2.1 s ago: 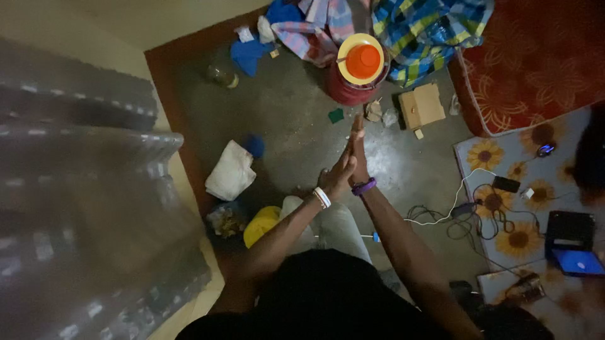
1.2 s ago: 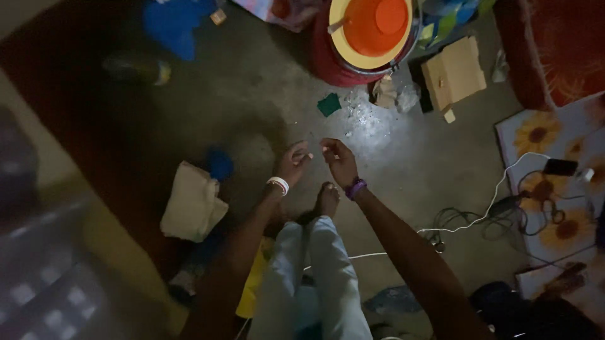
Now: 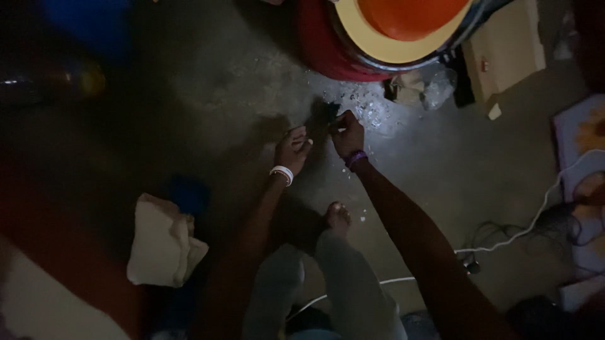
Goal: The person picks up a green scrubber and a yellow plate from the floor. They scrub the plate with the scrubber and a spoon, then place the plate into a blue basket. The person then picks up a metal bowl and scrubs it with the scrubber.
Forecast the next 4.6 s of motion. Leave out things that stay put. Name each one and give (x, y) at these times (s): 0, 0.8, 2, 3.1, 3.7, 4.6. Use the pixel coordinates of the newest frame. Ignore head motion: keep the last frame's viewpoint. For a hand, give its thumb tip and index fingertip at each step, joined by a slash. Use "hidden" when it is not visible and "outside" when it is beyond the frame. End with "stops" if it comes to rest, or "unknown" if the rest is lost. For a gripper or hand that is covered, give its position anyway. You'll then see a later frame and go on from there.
green scrubber pad: (328, 112) (377, 270) (516, 289) outside outside outside
left hand: (311, 140)/(304, 126) (333, 182)/(327, 170) (357, 138)/(346, 116) (463, 195)/(462, 179) (481, 213)/(493, 183) (465, 198)/(446, 172)
right hand: (332, 127)/(338, 124) (364, 198)/(364, 182) (428, 193)/(431, 175) (480, 205)/(469, 175) (494, 212)/(481, 182) (479, 219)/(470, 198)

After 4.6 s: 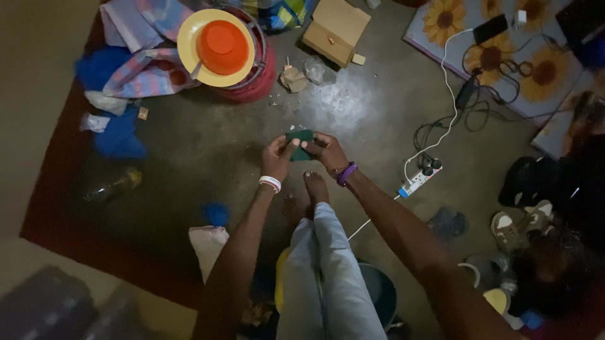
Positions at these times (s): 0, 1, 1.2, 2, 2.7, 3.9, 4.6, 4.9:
green scrubber pad: (301, 144) (386, 92) (401, 81) (406, 65) (407, 65) (501, 173) (522, 268) (518, 276)
small yellow soap bar: (358, 59) (358, 59) (358, 59) (374, 54) (389, 49) (403, 130) (463, 214) (498, 251)
left hand: (294, 143)/(292, 139) (373, 94)/(371, 89) (388, 82)/(385, 80) (383, 52)/(386, 50) (400, 45)/(400, 36) (426, 159)/(427, 123) (491, 249)/(496, 219) (528, 289)/(535, 262)
right hand: (306, 144)/(303, 140) (386, 87)/(389, 86) (402, 76)/(405, 75) (408, 64)/(407, 64) (413, 62)/(411, 61) (493, 162)/(495, 152) (536, 275)/(537, 257) (531, 289)/(526, 271)

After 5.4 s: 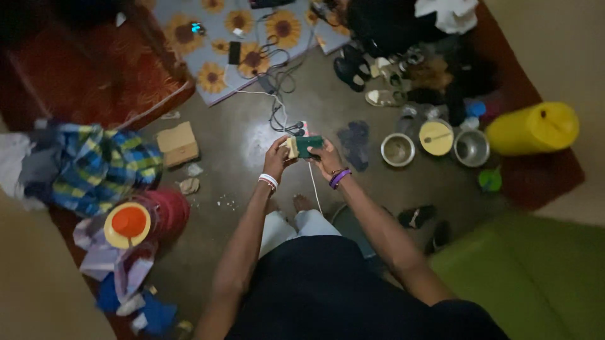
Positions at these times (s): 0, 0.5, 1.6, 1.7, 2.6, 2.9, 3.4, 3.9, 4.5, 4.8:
green scrubber pad: (309, 146) (314, 151) (381, 146) (385, 144) (450, 97) (463, 96) (489, 101) (530, 88) (572, 75) (583, 73)
small yellow soap bar: (291, 147) (291, 145) (370, 132) (374, 126) (444, 81) (459, 74) (487, 73) (521, 67) (543, 57) (559, 55)
left hand: (287, 148)/(288, 136) (305, 150)/(298, 140) (380, 140)/(378, 134) (383, 134)/(381, 130) (449, 87)/(452, 86) (462, 80)/(465, 78) (491, 68)/(490, 67) (533, 56)/(533, 60) (550, 44)/(550, 49) (565, 42)/(569, 45)
right hand: (311, 148)/(312, 137) (314, 150)/(319, 143) (394, 147)/(395, 148) (404, 144)/(404, 146) (456, 96)/(452, 98) (467, 92)/(466, 98) (494, 101)/(500, 107) (536, 88)/(532, 89) (580, 74)/(575, 76) (590, 73)/(584, 73)

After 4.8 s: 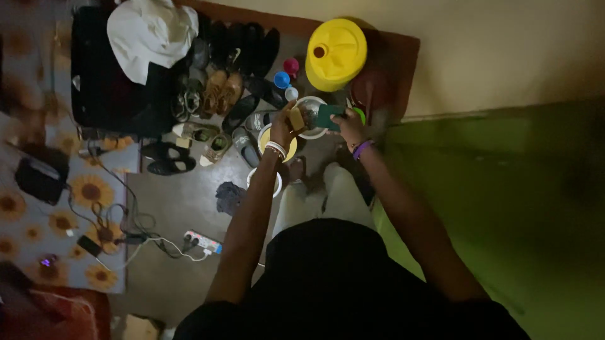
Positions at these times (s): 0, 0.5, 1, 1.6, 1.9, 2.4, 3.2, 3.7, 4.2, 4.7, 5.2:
green scrubber pad: (329, 116) (339, 99) (340, 113) (314, 134) (302, 153) (299, 162) (308, 165) (309, 152) (314, 145) (324, 144) (334, 143)
small yellow soap bar: (296, 118) (300, 107) (300, 128) (276, 154) (258, 173) (254, 179) (271, 181) (286, 154) (303, 144) (317, 142) hidden
left hand: (286, 110)/(294, 100) (290, 102)/(295, 91) (288, 122)/(293, 114) (269, 150)/(268, 140) (253, 167)/(250, 157) (252, 175)/(249, 166) (274, 180)/(270, 178) (289, 158)/(286, 148) (303, 148)/(303, 142) (312, 147)/(315, 141) (327, 152)/(323, 140)
right hand: (333, 115)/(331, 112) (344, 97)/(343, 93) (344, 110)/(343, 106) (317, 132)/(315, 128) (303, 151)/(299, 144) (297, 160)/(295, 156) (307, 164)/(309, 159) (309, 151)/(311, 148) (310, 146)/(313, 143) (321, 148)/(325, 141) (331, 144)/(334, 140)

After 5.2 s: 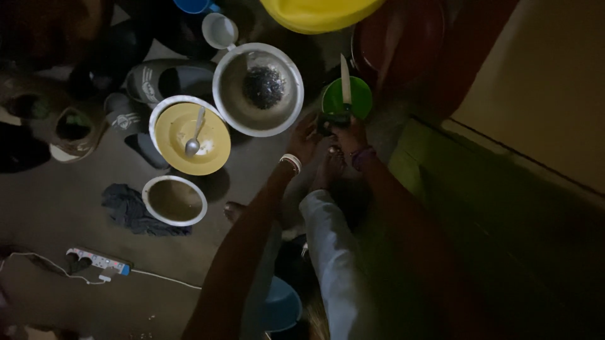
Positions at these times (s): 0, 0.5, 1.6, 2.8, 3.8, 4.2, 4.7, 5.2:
green scrubber pad: (334, 122) (325, 112) hidden hidden hidden hidden hidden hidden
yellow plate: (192, 138) (192, 138) (192, 138) (164, 179) (0, 305) outside outside outside
metal spoon: (196, 133) (196, 133) (196, 133) (171, 179) outside outside outside outside
left hand: (319, 136)/(315, 112) (314, 138)/(312, 110) (250, 148)/(243, 143) (201, 183)/(196, 185) (170, 247)/(164, 243) (212, 305)/(207, 299) outside outside
right hand: (328, 125)/(334, 116) (324, 119)/(337, 101) (299, 125)/(300, 122) (227, 156)/(218, 150) (148, 233)/(147, 221) outside outside outside

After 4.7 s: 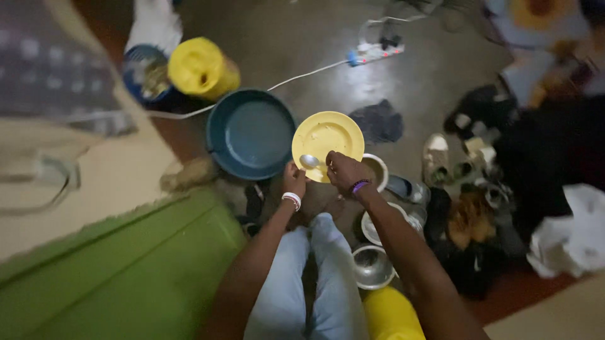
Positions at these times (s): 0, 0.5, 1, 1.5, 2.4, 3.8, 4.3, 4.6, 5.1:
yellow plate: (327, 145) (250, 164) (242, 141) (231, 92) (175, 31) outside outside outside outside
metal spoon: (318, 163) (238, 186) (241, 142) (244, 81) (202, 10) outside outside outside outside
blue basket of food scraps: (149, 75) (149, 75) (149, 75) (149, 75) (149, 75) (93, 37) outside outside outside
left hand: (303, 169)/(299, 162) (237, 195)/(233, 189) (234, 174)/(230, 169) (222, 127)/(220, 123) (153, 64)/(167, 65) (94, 41)/(93, 46) outside/(95, 4) outside outside
right hand: (331, 169)/(330, 163) (249, 192)/(248, 185) (247, 149)/(251, 142) (250, 89)/(255, 76) (205, 25)/(212, 18) outside outside outside outside

